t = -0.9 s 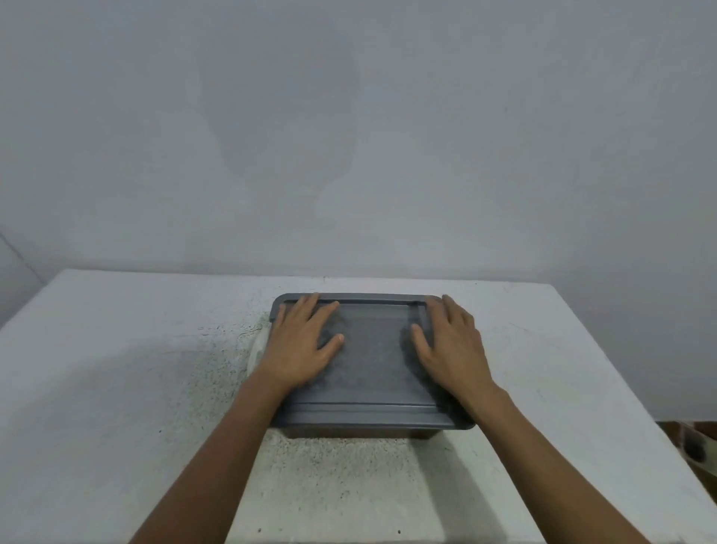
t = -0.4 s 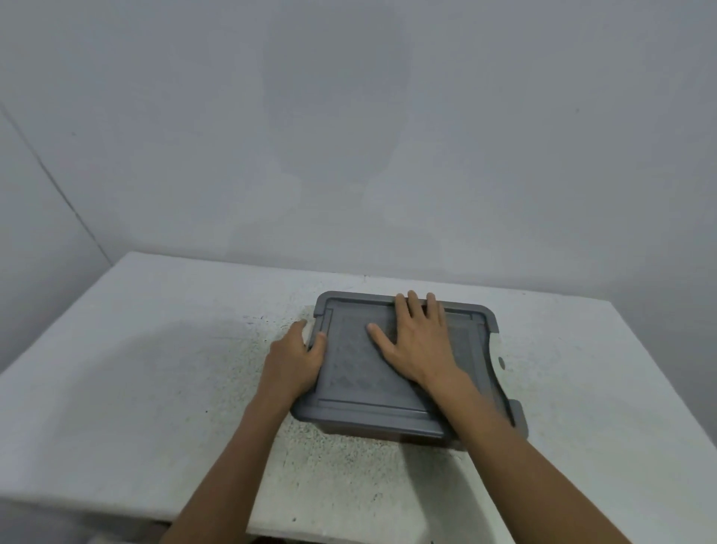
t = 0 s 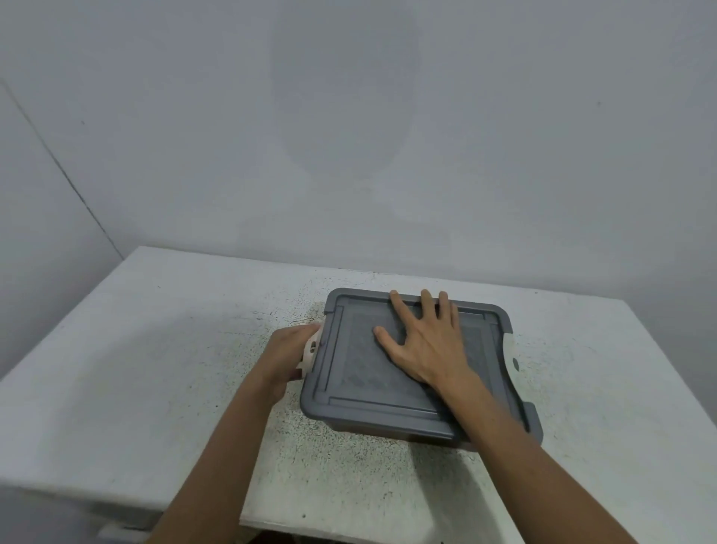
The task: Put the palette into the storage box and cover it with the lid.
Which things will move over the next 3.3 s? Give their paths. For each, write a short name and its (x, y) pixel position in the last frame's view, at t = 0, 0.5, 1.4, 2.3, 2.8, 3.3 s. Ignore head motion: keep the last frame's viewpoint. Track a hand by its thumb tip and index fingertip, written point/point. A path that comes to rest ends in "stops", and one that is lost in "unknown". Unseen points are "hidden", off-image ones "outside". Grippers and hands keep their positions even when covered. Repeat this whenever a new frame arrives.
storage box with gray lid: (417, 368) (418, 368) (418, 367) (416, 361) (418, 299) (418, 266)
left hand: (320, 323)/(332, 335) (317, 337)/(330, 330) (336, 325)/(333, 315) (399, 433)/(395, 339) (404, 342)/(399, 282) (410, 303)/(403, 254)
right hand: (378, 325)/(395, 288) (378, 328)/(396, 289) (379, 326)/(396, 288) (420, 426)/(423, 353) (417, 337)/(427, 301) (420, 296)/(427, 268)

